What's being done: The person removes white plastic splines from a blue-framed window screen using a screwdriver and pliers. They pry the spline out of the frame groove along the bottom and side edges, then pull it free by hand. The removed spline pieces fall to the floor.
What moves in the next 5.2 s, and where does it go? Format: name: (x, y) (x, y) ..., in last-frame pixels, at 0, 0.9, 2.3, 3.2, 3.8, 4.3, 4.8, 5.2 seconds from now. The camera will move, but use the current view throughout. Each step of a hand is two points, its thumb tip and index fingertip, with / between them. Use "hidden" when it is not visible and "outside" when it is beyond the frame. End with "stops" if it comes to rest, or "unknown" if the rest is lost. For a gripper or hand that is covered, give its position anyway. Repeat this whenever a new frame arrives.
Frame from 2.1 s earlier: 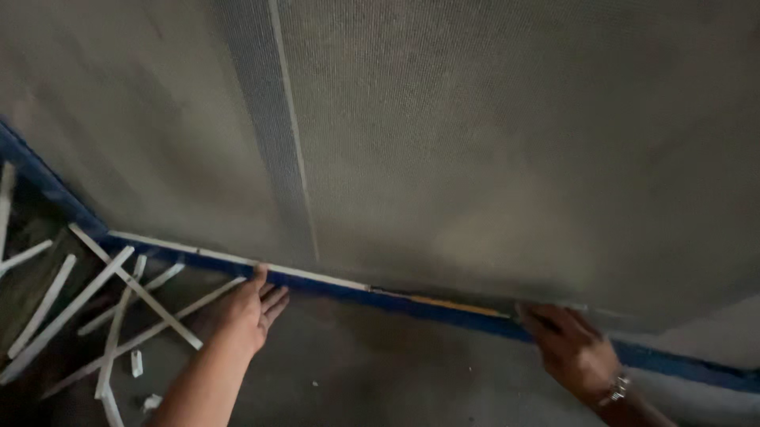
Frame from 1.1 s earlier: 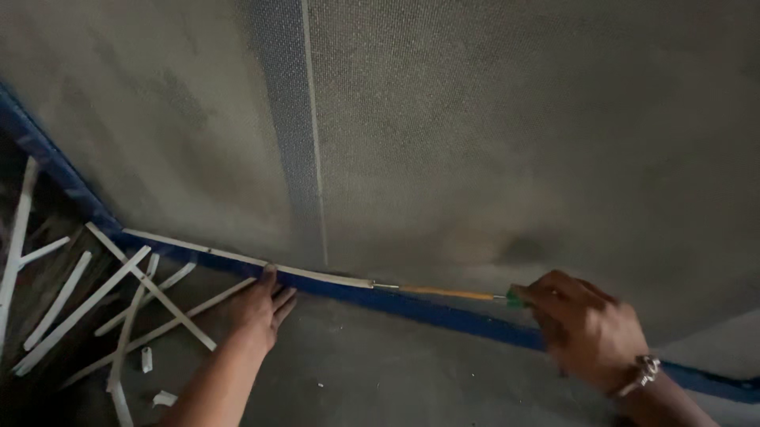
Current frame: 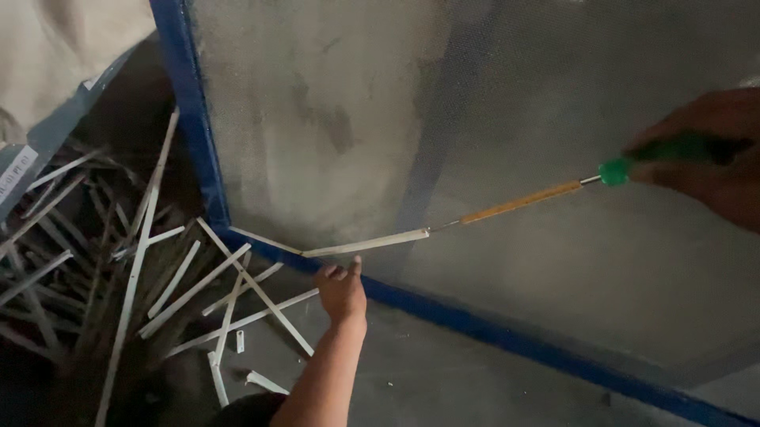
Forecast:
green-handled screwdriver with orange shaft: (570, 187) (429, 306) (383, 287) (373, 279) (376, 275) (358, 255) (357, 262) (399, 284)
long white plastic spline: (366, 244) (136, 252) (111, 307) stops
left hand: (356, 254)/(333, 259) (184, 237)/(211, 231) (296, 255)/(302, 270) (298, 259)/(303, 269) (299, 256)/(303, 266) (299, 253)/(304, 261) stops
right hand: (638, 176)/(641, 157) (470, 346)/(471, 327) (432, 311)/(415, 289) (416, 299)/(407, 290) (410, 291)/(401, 276) (397, 266)/(393, 261) (396, 276)/(388, 264) (435, 306)/(427, 286)

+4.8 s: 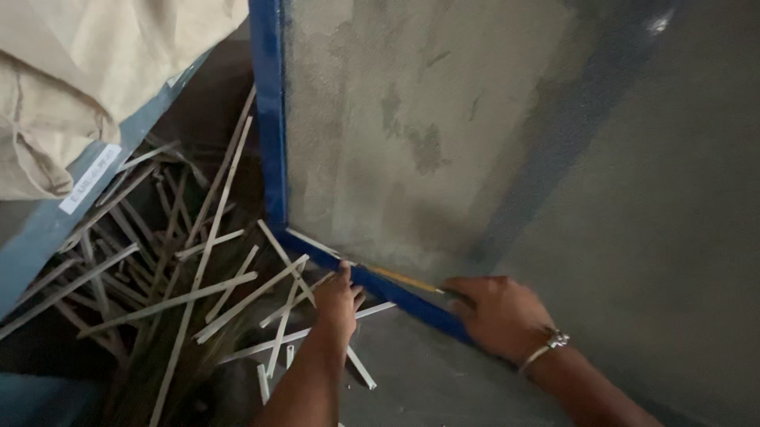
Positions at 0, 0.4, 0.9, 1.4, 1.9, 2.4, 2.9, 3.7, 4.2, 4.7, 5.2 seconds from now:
green-handled screwdriver with orange shaft: (411, 282) (451, 309) (441, 293) (433, 301) (430, 312) (433, 295) (427, 309) (447, 314) (450, 324) (453, 323) (415, 306)
left hand: (345, 258)/(349, 266) (343, 257)/(348, 269) (340, 259)/(341, 270) (336, 262)/(340, 270) (337, 257)/(343, 270) (341, 257)/(345, 262) (344, 262)/(347, 270) (341, 268)/(347, 269) (325, 263)/(332, 274) (323, 258)/(339, 268) (324, 260)/(337, 268)
right hand: (454, 304)/(444, 288) (490, 339)/(482, 315) (491, 316)/(480, 302) (489, 318)/(483, 307) (474, 343)/(464, 323) (492, 334)/(469, 309) (481, 354)/(466, 327) (488, 340)/(482, 322) (509, 379)/(498, 347) (496, 357)/(494, 338) (455, 336)/(443, 311)

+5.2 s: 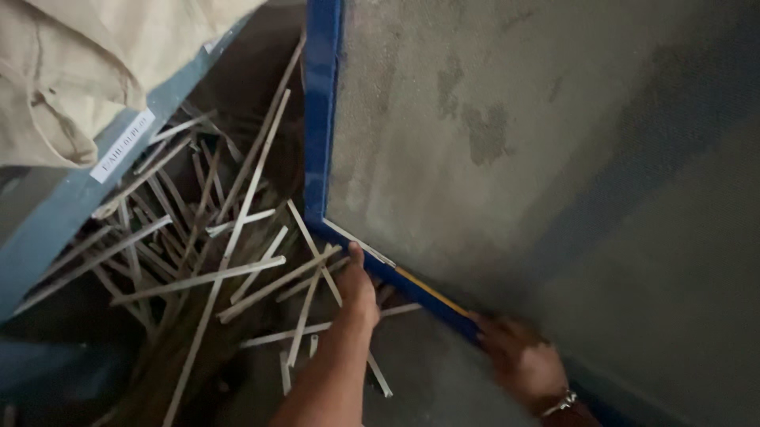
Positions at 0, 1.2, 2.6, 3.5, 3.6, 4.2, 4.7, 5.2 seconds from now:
green-handled screwdriver with orange shaft: (446, 301) (420, 266) (411, 274) (451, 268) (487, 289) (495, 301) (482, 326) (494, 312)
left hand: (355, 243)/(367, 253) (350, 245)/(365, 255) (356, 244)/(367, 254) (360, 234)/(366, 247) (357, 235)/(358, 247) (377, 251)/(363, 255) (385, 259)/(378, 253) (389, 254)/(377, 254)
right hand: (487, 339)/(476, 310) (458, 294)/(447, 277) (442, 309)/(440, 290) (504, 307)/(492, 280) (549, 326)/(530, 299) (549, 331)/(533, 305) (521, 360)/(515, 343) (545, 349)/(530, 321)

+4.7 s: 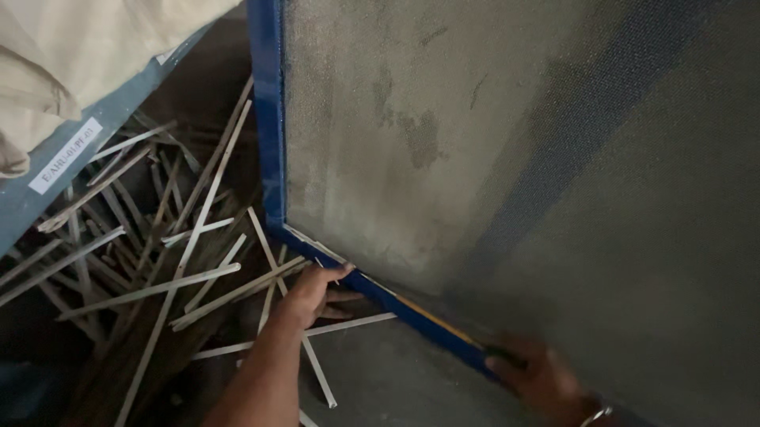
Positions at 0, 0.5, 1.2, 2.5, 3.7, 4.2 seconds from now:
green-handled screwdriver with orange shaft: (446, 326) (456, 311) (438, 317) (398, 266) (379, 251) (445, 331)
left hand: (351, 265)/(345, 260) (354, 260)/(345, 261) (352, 256)/(343, 257) (323, 248)/(332, 255) (330, 244)/(347, 264) (353, 258)/(340, 241)
right hand: (483, 357)/(478, 340) (504, 344)/(490, 318) (490, 363)/(474, 335) (442, 281)/(430, 267) (417, 256)/(421, 254) (498, 374)/(501, 352)

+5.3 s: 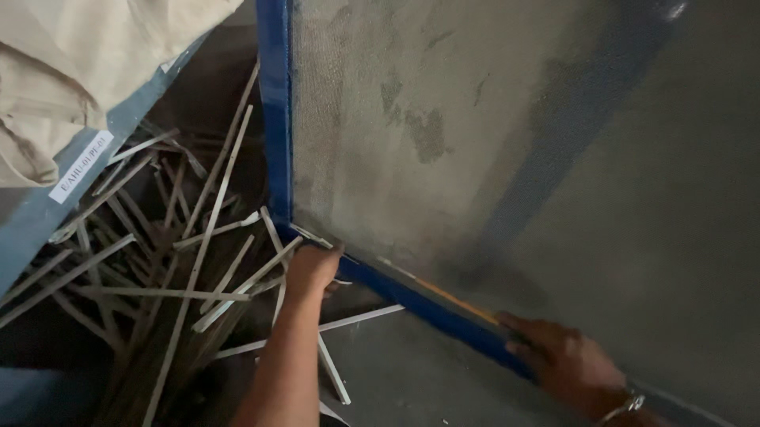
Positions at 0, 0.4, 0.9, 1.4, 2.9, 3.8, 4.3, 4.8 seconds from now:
green-handled screwdriver with orange shaft: (461, 304) (464, 294) (409, 304) (445, 281) (463, 300) (423, 315) (428, 307) (421, 308)
left hand: (340, 244)/(334, 262) (341, 254)/(335, 265) (341, 254)/(343, 265) (335, 249)/(339, 264) (336, 251)/(340, 261) (320, 249)/(322, 257) (324, 250)/(325, 258) (327, 252)/(331, 267)
right hand: (509, 347)/(501, 314) (511, 319)/(496, 301) (464, 330)/(451, 307) (476, 302)/(471, 288) (521, 337)/(498, 304) (459, 342)/(446, 311) stops

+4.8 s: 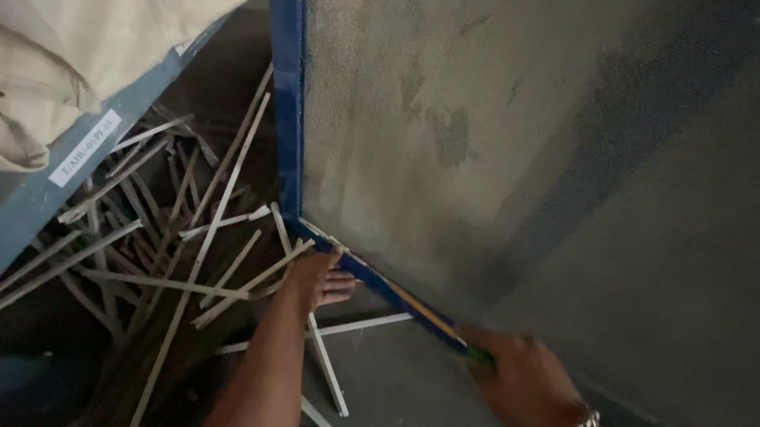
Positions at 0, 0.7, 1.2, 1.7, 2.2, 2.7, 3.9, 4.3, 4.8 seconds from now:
green-handled screwdriver with orange shaft: (431, 318) (416, 310) (457, 306) (412, 278) (425, 318) (434, 299) (421, 294) stops
left hand: (339, 249)/(342, 264) (344, 246)/(350, 255) (346, 246)/(351, 254) (342, 246)/(346, 256) (341, 245)/(342, 259) (361, 276)/(351, 262) (306, 211)/(275, 199) (290, 213)/(271, 190) (299, 214)/(279, 187)
right hand: (473, 359)/(458, 328) (459, 358)/(452, 341) (497, 341)/(490, 318) (450, 306)/(449, 309) (461, 366)/(452, 340) (463, 323)/(462, 311) (462, 329)/(458, 307) (456, 330)/(451, 305) (462, 312)/(453, 304)

